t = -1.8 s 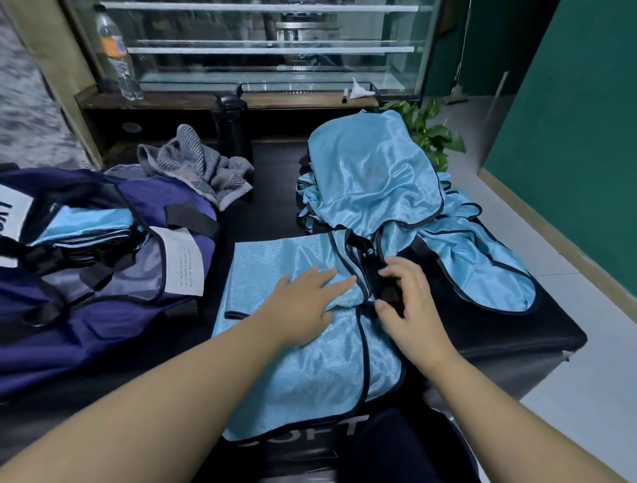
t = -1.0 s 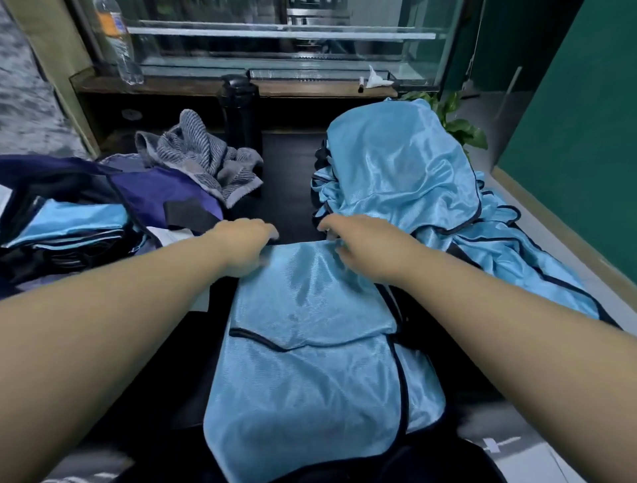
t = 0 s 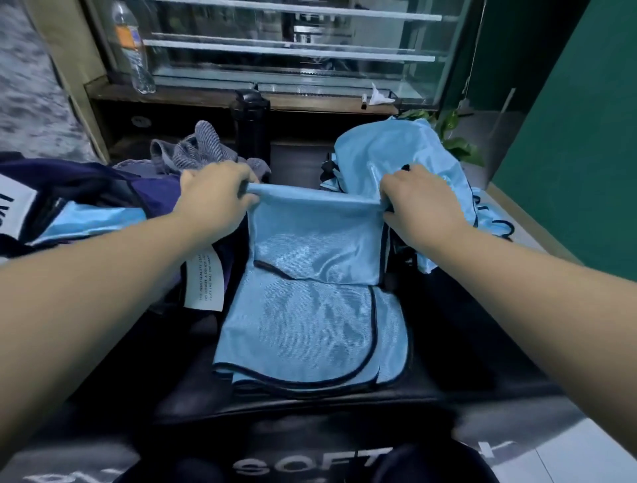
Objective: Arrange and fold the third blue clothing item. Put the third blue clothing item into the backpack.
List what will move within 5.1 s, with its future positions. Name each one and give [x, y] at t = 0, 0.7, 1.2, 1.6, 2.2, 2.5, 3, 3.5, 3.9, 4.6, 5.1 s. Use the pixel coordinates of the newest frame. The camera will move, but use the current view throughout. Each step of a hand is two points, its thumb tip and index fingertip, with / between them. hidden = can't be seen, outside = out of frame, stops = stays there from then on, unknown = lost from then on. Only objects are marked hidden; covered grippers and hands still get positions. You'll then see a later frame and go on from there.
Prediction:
light blue sports bib with black trim: [314, 294] [301, 334] [291, 329] [299, 319] [321, 331] [336, 332] [322, 339] [320, 330] [327, 340] [277, 445] [174, 299]
left hand: [255, 187]/[253, 188] [248, 387]/[260, 354] [302, 404]/[292, 398] [310, 352]/[317, 337] [289, 390]/[273, 375] [291, 371]/[304, 337] [266, 309]/[276, 322] [291, 309]/[250, 318] [294, 327]/[251, 327] [271, 346]/[251, 358] [138, 327]/[145, 299]
right hand: [392, 203]/[391, 194] [346, 417]/[355, 374] [363, 355]/[342, 332] [350, 399]/[340, 367] [369, 350]/[363, 353] [394, 330]/[379, 322] [382, 313]/[395, 338] [380, 317]/[381, 311] [380, 332]/[387, 323] [260, 362]/[246, 308] [209, 240]/[209, 253]

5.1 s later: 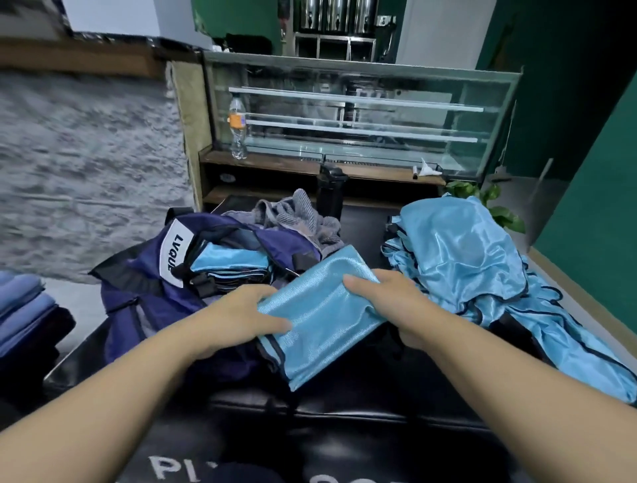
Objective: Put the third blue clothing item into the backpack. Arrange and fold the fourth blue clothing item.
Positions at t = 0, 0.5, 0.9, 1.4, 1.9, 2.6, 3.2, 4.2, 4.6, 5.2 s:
light blue sports bib with black trim: [320, 317] [229, 248] [243, 244] [237, 252] [235, 252] [228, 253] stops
light blue sports bib with black trim: [460, 249] [460, 249] [460, 249] [460, 249] [460, 249] [460, 249] [460, 249] [459, 291] [465, 312] [424, 353]
left hand: [297, 333]/[295, 316] [191, 233]/[195, 232] [213, 228]/[200, 215] [255, 261]/[264, 248] [262, 263]/[265, 249] [360, 322]/[364, 283] [366, 318]/[362, 287] [388, 369]/[414, 346] [391, 387]/[419, 382] [404, 342]/[411, 339]
right hand: [342, 280]/[337, 288] [254, 247]/[255, 242] [255, 252]/[254, 258] [281, 257]/[283, 247] [278, 249]/[276, 226] [456, 322]/[462, 294] [464, 287]/[494, 274] [409, 356]/[403, 379] [411, 387]/[415, 384] [457, 415]/[464, 426]

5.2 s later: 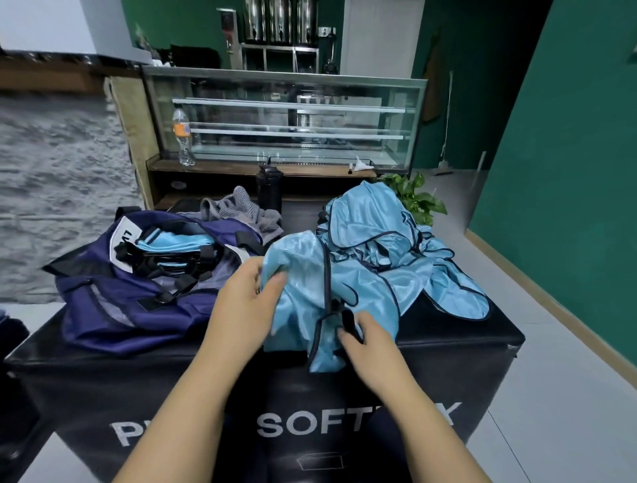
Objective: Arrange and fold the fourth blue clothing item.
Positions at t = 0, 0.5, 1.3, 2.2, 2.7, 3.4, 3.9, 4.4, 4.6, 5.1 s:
light blue sports bib with black trim: [323, 294] [334, 376] [273, 388] [381, 406] [377, 424] [391, 421] [342, 439] [329, 419] [355, 432] [370, 428]
left hand: [284, 270]/[288, 267] [332, 370]/[330, 351] [274, 258]/[250, 280] [377, 342]/[417, 326] [362, 336]/[393, 314] [449, 425]/[433, 381] [338, 319]/[344, 359] [262, 336]/[292, 343] [274, 341]/[276, 349] [359, 409]/[366, 413]
right hand: [337, 326]/[343, 333] [355, 283]/[345, 281] [256, 438]/[300, 478] [471, 333]/[448, 282] [468, 332]/[451, 300] [489, 224]/[482, 239] [346, 363]/[361, 326] [418, 300]/[425, 315] [475, 284]/[470, 297] [468, 279]/[473, 305]

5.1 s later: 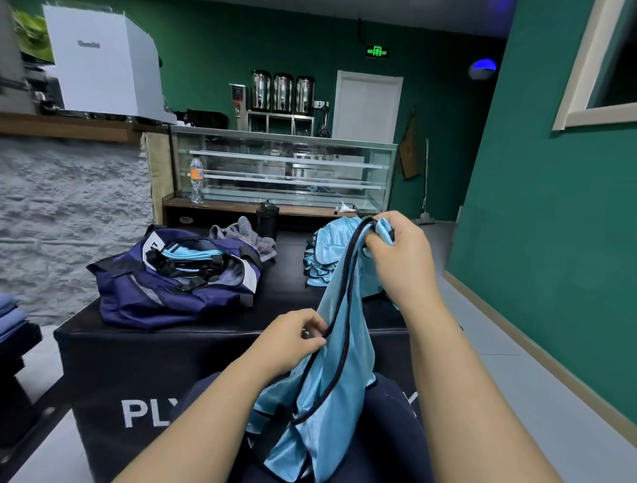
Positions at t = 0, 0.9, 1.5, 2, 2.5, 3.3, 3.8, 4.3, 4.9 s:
light blue sports bib with black trim: [333, 364] [308, 357] [335, 345] [329, 345] [326, 333] [330, 345] [338, 343] [335, 344] [324, 347]
left hand: [324, 338]/[327, 333] [293, 226]/[294, 226] [339, 264]/[329, 285] [303, 220]/[297, 263] [329, 260]/[319, 209] [300, 249]/[311, 249] [314, 234]/[324, 238] [332, 252]/[326, 264] [348, 264]/[338, 282]
right hand: [371, 231]/[370, 239] [292, 285]/[322, 298] [353, 239]/[350, 250] [320, 274]/[330, 258] [335, 248]/[362, 210] [344, 252]/[356, 259] [366, 250]/[382, 261] [380, 235]/[394, 253] [347, 249]/[371, 260]

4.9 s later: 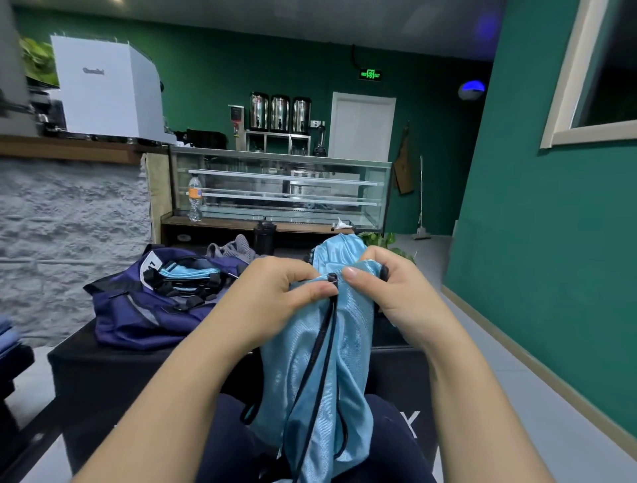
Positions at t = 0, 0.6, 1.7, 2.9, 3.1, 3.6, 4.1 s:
light blue sports bib with black trim: [318, 368] [312, 356] [314, 314] [323, 271] [344, 269] [314, 272] [316, 308]
left hand: [341, 286]/[331, 303] [310, 266]/[317, 275] [331, 222]/[282, 234] [337, 169]/[331, 178] [349, 251]/[319, 254] [297, 184]/[281, 198] [290, 251]/[286, 248]
right hand: [340, 270]/[363, 281] [366, 251]/[360, 262] [362, 209]/[368, 209] [341, 103]/[350, 128] [379, 100]/[375, 122] [415, 89]/[408, 107] [368, 152]/[371, 167]

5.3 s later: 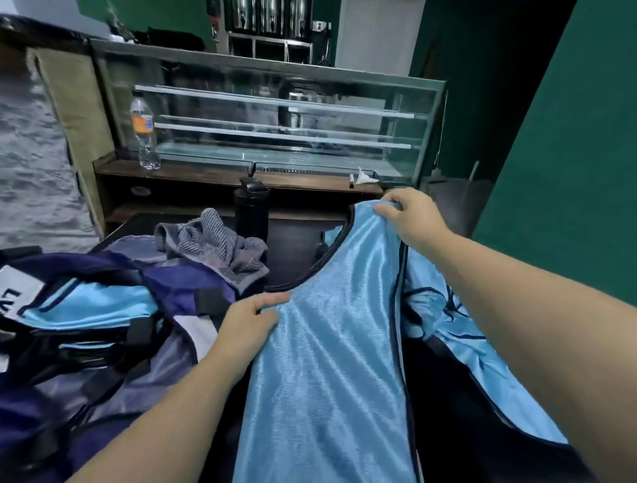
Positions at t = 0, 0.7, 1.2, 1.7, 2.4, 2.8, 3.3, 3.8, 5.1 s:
light blue sports bib with black trim: [333, 359] [315, 413] [319, 414] [316, 420] [317, 426] [319, 436] [324, 423] [325, 462] [322, 422]
left hand: [278, 314]/[293, 295] [268, 340]/[282, 327] [268, 339]/[282, 326] [267, 335]/[280, 322] [272, 326]/[262, 311] [277, 328]/[268, 340] [259, 307]/[264, 292] [256, 444]/[280, 407] [276, 301]/[272, 302]
right hand: [376, 202]/[387, 217] [340, 328]/[335, 314] [354, 343]/[382, 339] [351, 360]/[368, 353] [354, 324]/[374, 343] [375, 358]/[381, 355] [374, 318]/[371, 313] [407, 411]/[379, 396] [372, 307]/[375, 303]

